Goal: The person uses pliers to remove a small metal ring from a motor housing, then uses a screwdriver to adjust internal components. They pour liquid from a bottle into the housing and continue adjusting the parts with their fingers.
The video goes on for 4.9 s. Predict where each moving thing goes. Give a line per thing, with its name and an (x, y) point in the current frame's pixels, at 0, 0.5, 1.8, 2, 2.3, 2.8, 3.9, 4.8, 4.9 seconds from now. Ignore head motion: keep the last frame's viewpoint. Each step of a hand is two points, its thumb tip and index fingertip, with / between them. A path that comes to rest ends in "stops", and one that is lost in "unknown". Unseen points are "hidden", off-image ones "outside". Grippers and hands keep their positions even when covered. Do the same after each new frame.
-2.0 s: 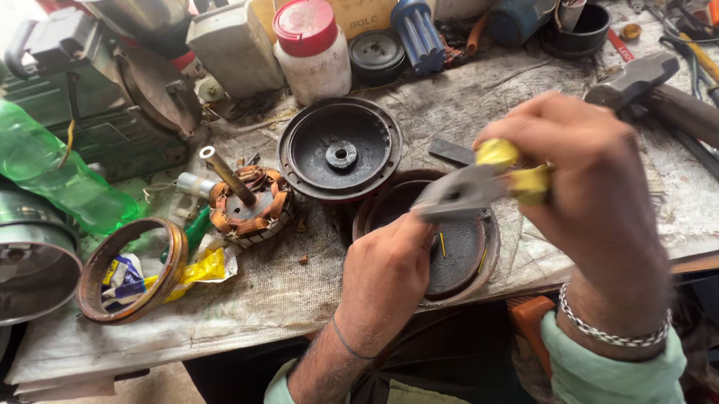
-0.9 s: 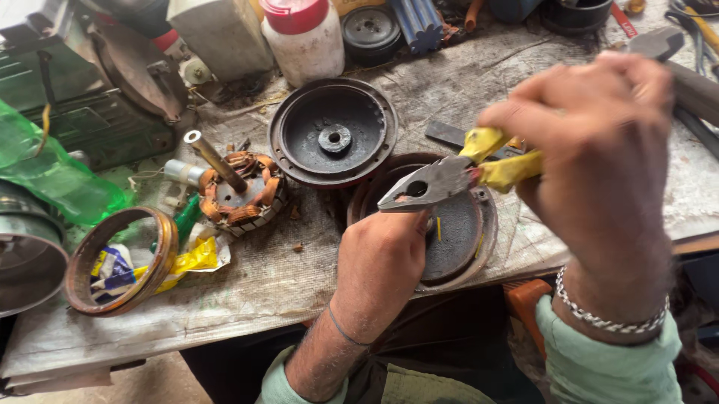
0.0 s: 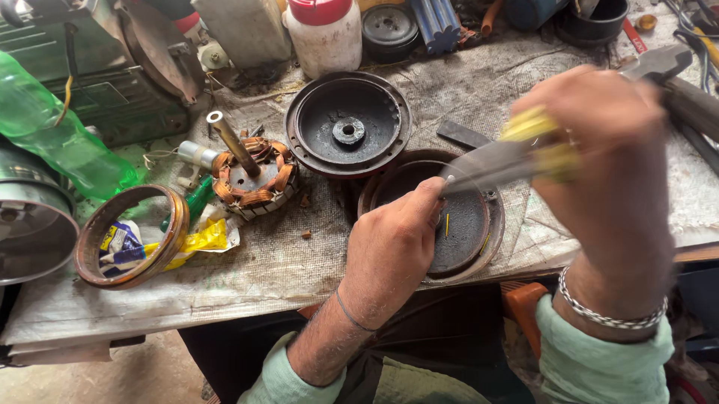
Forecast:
pliers with yellow-taped red handles: (539, 146) (536, 149) (530, 161) (527, 162) (516, 160) (549, 173) (550, 158) (516, 160) (533, 160)
left hand: (434, 212)/(441, 183) (439, 207)/(444, 190) (434, 213)/(443, 201) (431, 213)/(440, 203) (430, 210)/(438, 202) (442, 212)/(447, 197) (446, 214)/(455, 207) (433, 215)/(438, 206) (441, 216)/(448, 206)
right hand: (508, 119)/(515, 118) (515, 122)/(526, 119) (509, 156)/(502, 145) (506, 141)/(509, 136) (494, 140)/(498, 135) (532, 158)/(529, 142) (539, 146)/(533, 139) (502, 151)/(506, 140) (504, 148)/(498, 150)

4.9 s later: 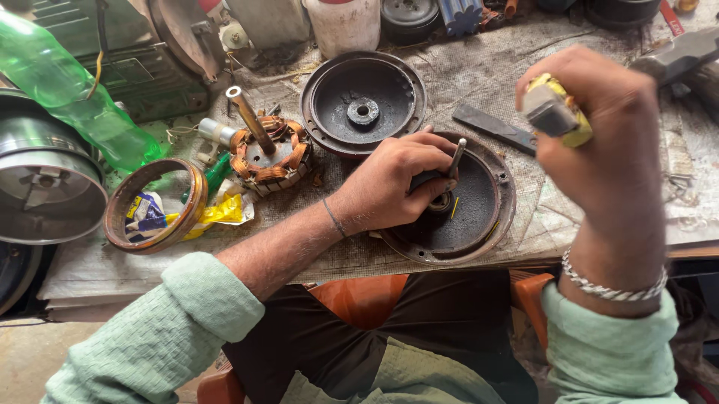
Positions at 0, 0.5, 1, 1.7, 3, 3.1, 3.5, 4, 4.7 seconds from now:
pliers with yellow-taped red handles: (559, 110) (560, 111) (514, 131) (516, 130) (588, 148) (588, 149) (609, 156) (652, 158) (657, 155)
thin steel punch: (455, 160) (451, 165) (449, 174) (445, 171) (404, 204) (403, 202) (420, 198) (422, 207) (427, 262)
left hand: (446, 188)/(454, 176) (442, 193)/(451, 179) (441, 192)/(449, 181) (441, 191)/(440, 184) (425, 206)/(417, 203) (425, 206)/(419, 202) (435, 208)/(430, 200) (390, 212)/(403, 198) (426, 258)/(412, 241)
right hand: (523, 97)/(515, 99) (523, 109)/(518, 96) (495, 120)/(508, 114) (522, 113)/(527, 96) (570, 155)/(568, 109) (571, 157)/(568, 111) (604, 151)/(591, 117) (644, 146)/(632, 136) (614, 158)/(617, 140)

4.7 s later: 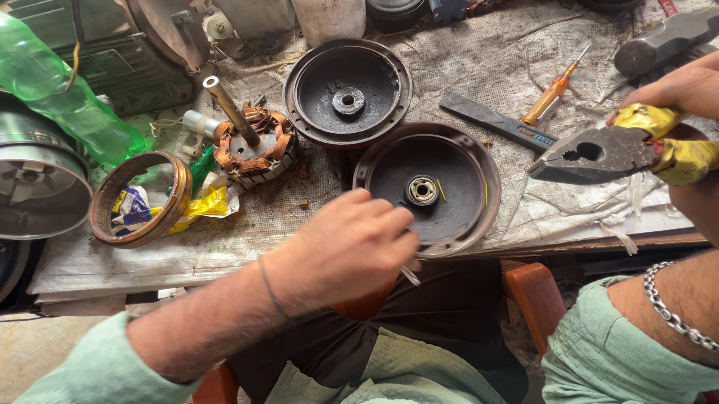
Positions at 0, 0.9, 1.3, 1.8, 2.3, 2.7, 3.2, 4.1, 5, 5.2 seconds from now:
pliers with yellow-taped red handles: (663, 144) (659, 144) (654, 138) (603, 115) (502, 106) (520, 103) (472, 115) (529, 110) (499, 113) (528, 108)
thin steel punch: (408, 273) (425, 154) (428, 147) (449, 147) (431, 150) (432, 155) (428, 156) (436, 161) stops
left hand: (407, 267)/(390, 249) (438, 164)/(443, 150) (441, 156)/(435, 146) (454, 160)/(447, 152) (436, 160)/(438, 149) (440, 169)/(421, 157) (434, 173)/(425, 158) (442, 178)/(424, 169) (446, 180)/(428, 167) (447, 182)/(428, 170)
right hand: (615, 147)/(619, 126) (640, 140)/(625, 114) (637, 138)/(615, 106) (582, 103)/(585, 79) (516, 95)/(515, 73) (495, 72)/(492, 72) (460, 74)/(463, 66) (519, 102)/(506, 105) (525, 89)/(522, 91) (517, 93)/(523, 96)

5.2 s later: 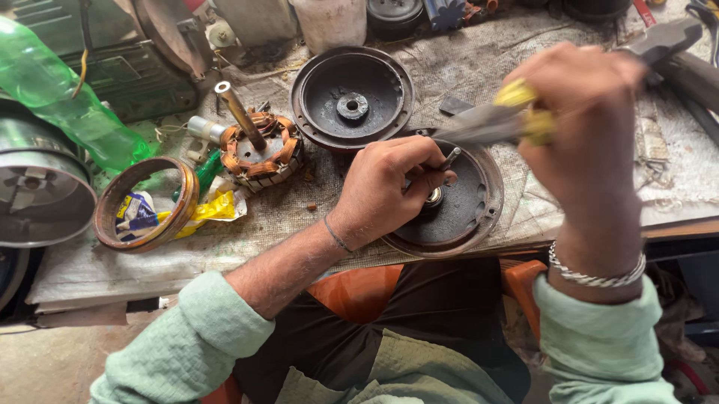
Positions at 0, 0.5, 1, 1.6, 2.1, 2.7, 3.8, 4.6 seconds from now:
pliers with yellow-taped red handles: (526, 112) (542, 112) (477, 134) (470, 143) (492, 133) (484, 164) (497, 163) (505, 165)
thin steel punch: (447, 163) (441, 166) hidden hidden (422, 174) (415, 172) (436, 230) (427, 202)
left hand: (454, 180)/(436, 168) (446, 181)/(431, 170) (436, 182)/(428, 168) (433, 184)/(426, 166) (434, 185)/(418, 173) (427, 183)/(421, 170) (451, 209)/(430, 219) (448, 184)/(427, 195)
right hand: (516, 99)/(521, 102) (483, 102)/(485, 114) (504, 95)/(507, 105) (473, 95)/(486, 101) (517, 118)/(510, 116) (493, 163)/(484, 148) (498, 164)/(489, 151) (499, 167)/(495, 151)

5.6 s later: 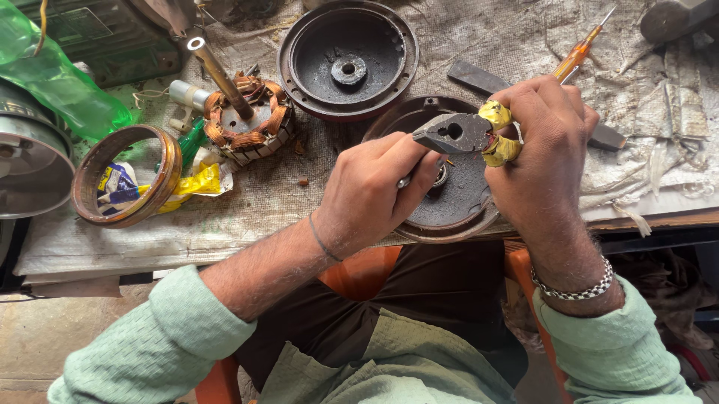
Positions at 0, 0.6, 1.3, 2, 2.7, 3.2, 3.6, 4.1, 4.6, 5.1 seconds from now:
pliers with yellow-taped red handles: (499, 132) (538, 96) (543, 105) stops
thin steel punch: (409, 180) (372, 172) (323, 130) (317, 117) (329, 126) (330, 131) (331, 134) (331, 134) (330, 135) (321, 157)
small metal ring: hidden (409, 139) (400, 137) (412, 141) (503, 88) (486, 129) (486, 129) (486, 129) (491, 139) (488, 91)
left hand: (439, 160)/(429, 158) (375, 182)/(362, 170) (313, 135)/(316, 123) (309, 128)/(309, 108) (316, 135)/(321, 115) (315, 138)/(323, 119) (318, 142)/(323, 122) (316, 142)/(322, 121) (316, 143)/(319, 122) (304, 171)/(299, 132)
right hand: (498, 136)/(491, 116) (516, 117)/(559, 82) (415, 161)/(423, 107) (416, 148)/(411, 123) (479, 90)/(500, 69) (562, 53)/(581, 38) (497, 137)/(496, 103) (496, 138)/(494, 109) (494, 145)/(489, 115) (554, 58)/(550, 23)

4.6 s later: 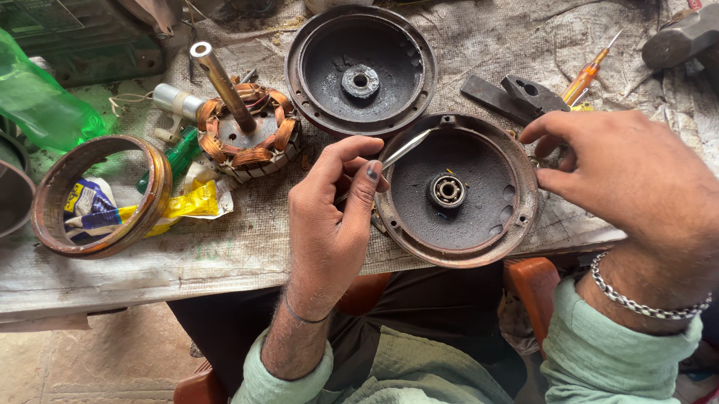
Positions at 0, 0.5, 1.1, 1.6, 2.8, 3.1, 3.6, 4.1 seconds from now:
thin steel punch: (391, 159) (384, 184) (315, 198) (328, 190) (622, 67) hidden hidden hidden
orange tester screwdriver: (584, 79) (584, 79) (593, 70) (664, 33) (681, 77) outside (525, 186) (523, 207)
small metal ring: (535, 162) (527, 111) (520, 60) stops
left hand: (375, 167)/(379, 144) (362, 198)/(364, 157) (307, 209)/(300, 170) (322, 212)/(314, 173) (451, 295)/(434, 165) (434, 281)/(420, 197) (452, 278)/(405, 230) (405, 251)/(389, 183)
right hand: (540, 169)/(530, 137) (618, 89)/(621, 55) (559, 100)/(561, 85) (688, 60)/(670, 44) (638, 79)/(667, 71) (693, 76)/(701, 49) (507, 175)/(508, 169) (483, 186)/(478, 187)

